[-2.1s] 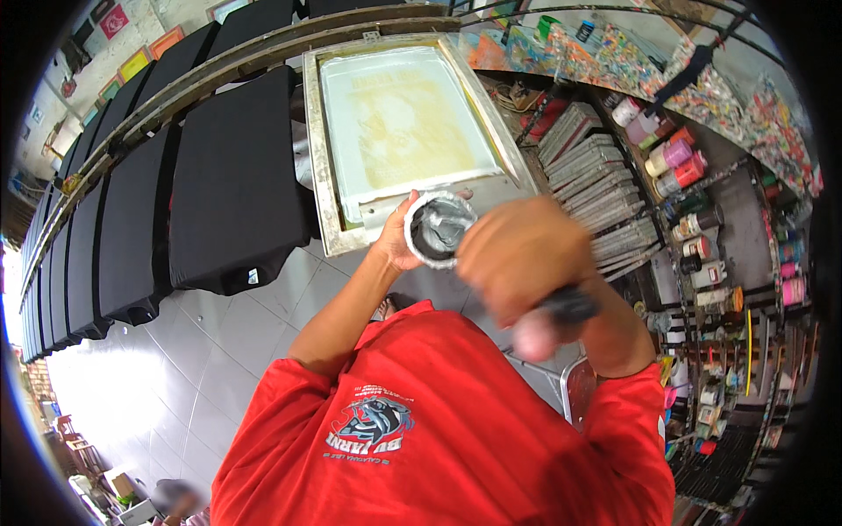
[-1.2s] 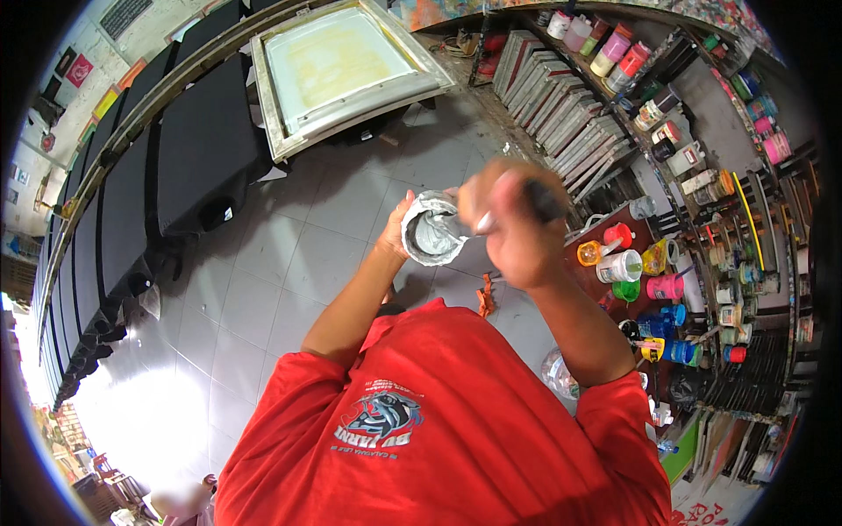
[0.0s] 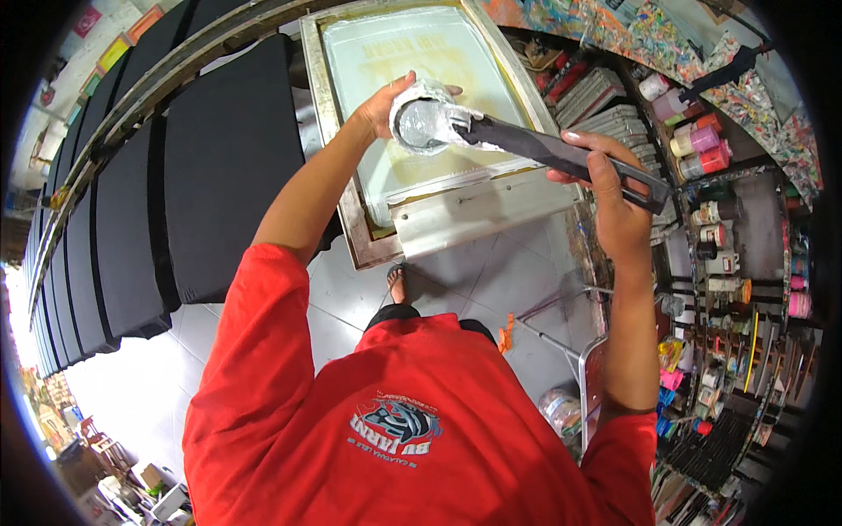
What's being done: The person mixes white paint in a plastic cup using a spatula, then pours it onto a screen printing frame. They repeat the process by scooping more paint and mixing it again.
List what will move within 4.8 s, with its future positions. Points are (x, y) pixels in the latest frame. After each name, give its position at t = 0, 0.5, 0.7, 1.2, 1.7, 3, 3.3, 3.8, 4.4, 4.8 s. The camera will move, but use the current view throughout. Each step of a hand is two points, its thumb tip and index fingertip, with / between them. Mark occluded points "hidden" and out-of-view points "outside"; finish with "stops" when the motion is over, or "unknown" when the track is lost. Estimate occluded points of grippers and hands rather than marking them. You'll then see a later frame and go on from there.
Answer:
plastic cup of white paint: (424, 118) (451, 124) (451, 93) (548, 264) (584, 381) (642, 446) (632, 454) (637, 451) (634, 451) (630, 450)
black-handled spatula: (533, 146) (542, 143) (550, 162) (488, 262) (573, 380) (640, 499) (629, 503) (631, 504) (626, 503) (622, 495)
left hand: (410, 69)/(457, 96) (445, 78)/(474, 104) (440, 71)/(472, 87) (552, 250)/(570, 262) (587, 377)/(592, 380) (655, 436)/(650, 441) (649, 446)/(641, 444) (655, 448)/(646, 444) (649, 449)/(642, 445) (644, 449)/(641, 443)
right hand: (591, 154)/(568, 140) (541, 167)/(541, 135) (533, 188)/(554, 133) (604, 427)/(641, 397) (600, 482)/(595, 484) (624, 512)/(638, 505) (622, 511)/(625, 509) (627, 507)/(629, 505) (622, 507)/(624, 505) (619, 498)/(620, 496)

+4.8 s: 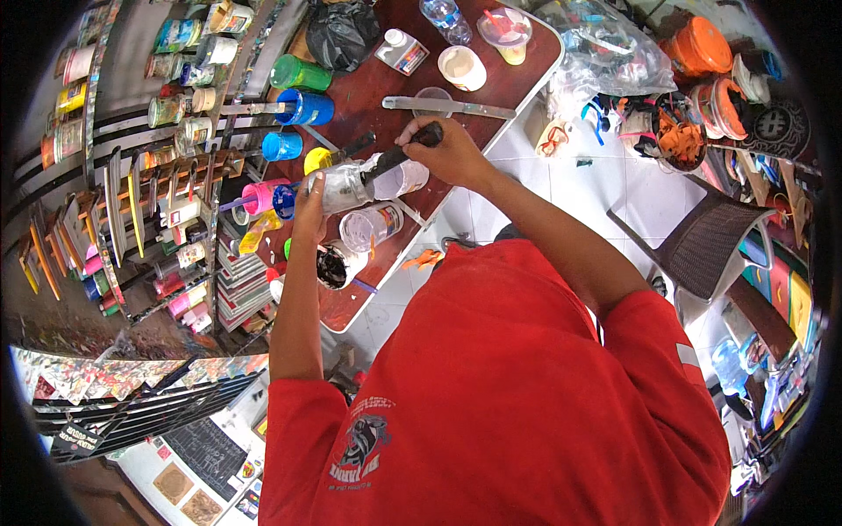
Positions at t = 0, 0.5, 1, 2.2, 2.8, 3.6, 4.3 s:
black-handled spatula: (392, 156) (400, 156) (409, 147) (419, 161) (409, 149) (390, 173) (386, 145)
right hand: (405, 148)/(403, 144) (415, 145)/(415, 140) (431, 126)/(428, 123) (441, 141)/(440, 136) (430, 125)/(429, 120) (436, 159)/(417, 149) (418, 134)/(415, 128)

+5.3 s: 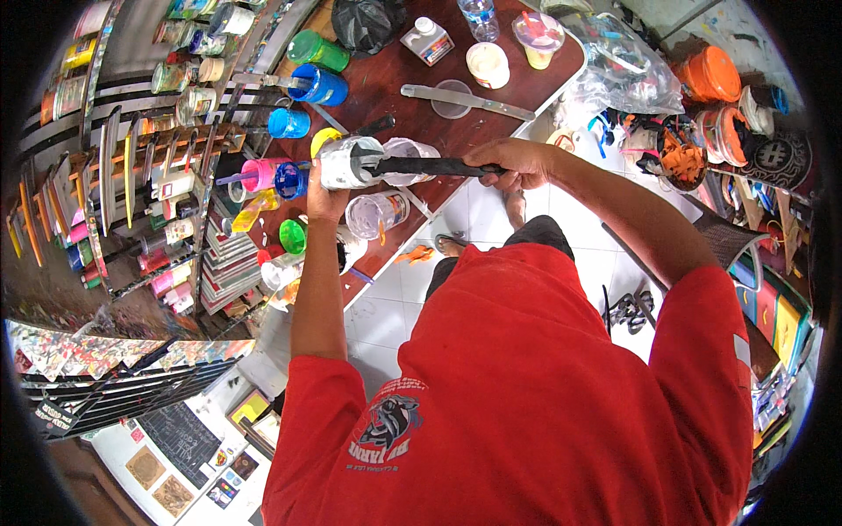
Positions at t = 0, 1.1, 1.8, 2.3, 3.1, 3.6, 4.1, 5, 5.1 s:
plastic cup of white paint: (350, 163) (362, 169) (371, 156) stops
black-handled spatula: (424, 166) (472, 150) (444, 138) (405, 169) (404, 167) (430, 202) (430, 193) (469, 210) (477, 215)
left hand: (312, 158)/(331, 143) (330, 166)/(338, 151) (343, 152)/(345, 139) (338, 158)/(341, 145) (334, 159)/(339, 146) (343, 152)/(348, 142) (351, 151)/(352, 140) stops
right hand: (467, 159)/(465, 174) (524, 144)/(521, 147) (481, 130)/(494, 128) (426, 181)/(425, 171) (414, 167)/(410, 161) (469, 228)/(453, 215) (466, 229)/(455, 201) (520, 263)/(501, 232) (525, 264)/(508, 235)

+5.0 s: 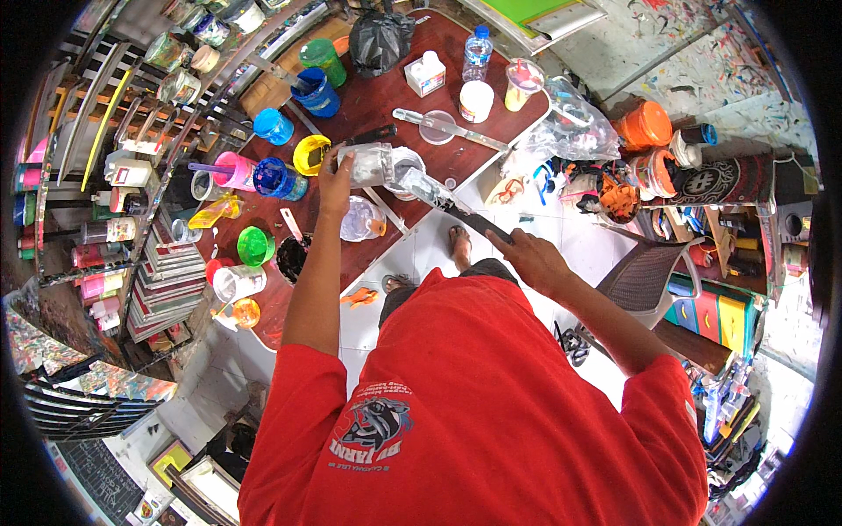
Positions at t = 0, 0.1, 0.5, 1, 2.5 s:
black-handled spatula: (462, 213) (469, 218) (486, 219) (466, 221) (423, 150)
left hand: (351, 153)/(346, 144) (351, 152)/(346, 143) (348, 153)/(346, 145) (343, 154)/(343, 147) (322, 143)/(342, 134)
right hand: (508, 260)/(492, 232) (513, 261)/(498, 234) (525, 264)/(514, 235) (505, 271)/(493, 240) (472, 155)/(456, 145)

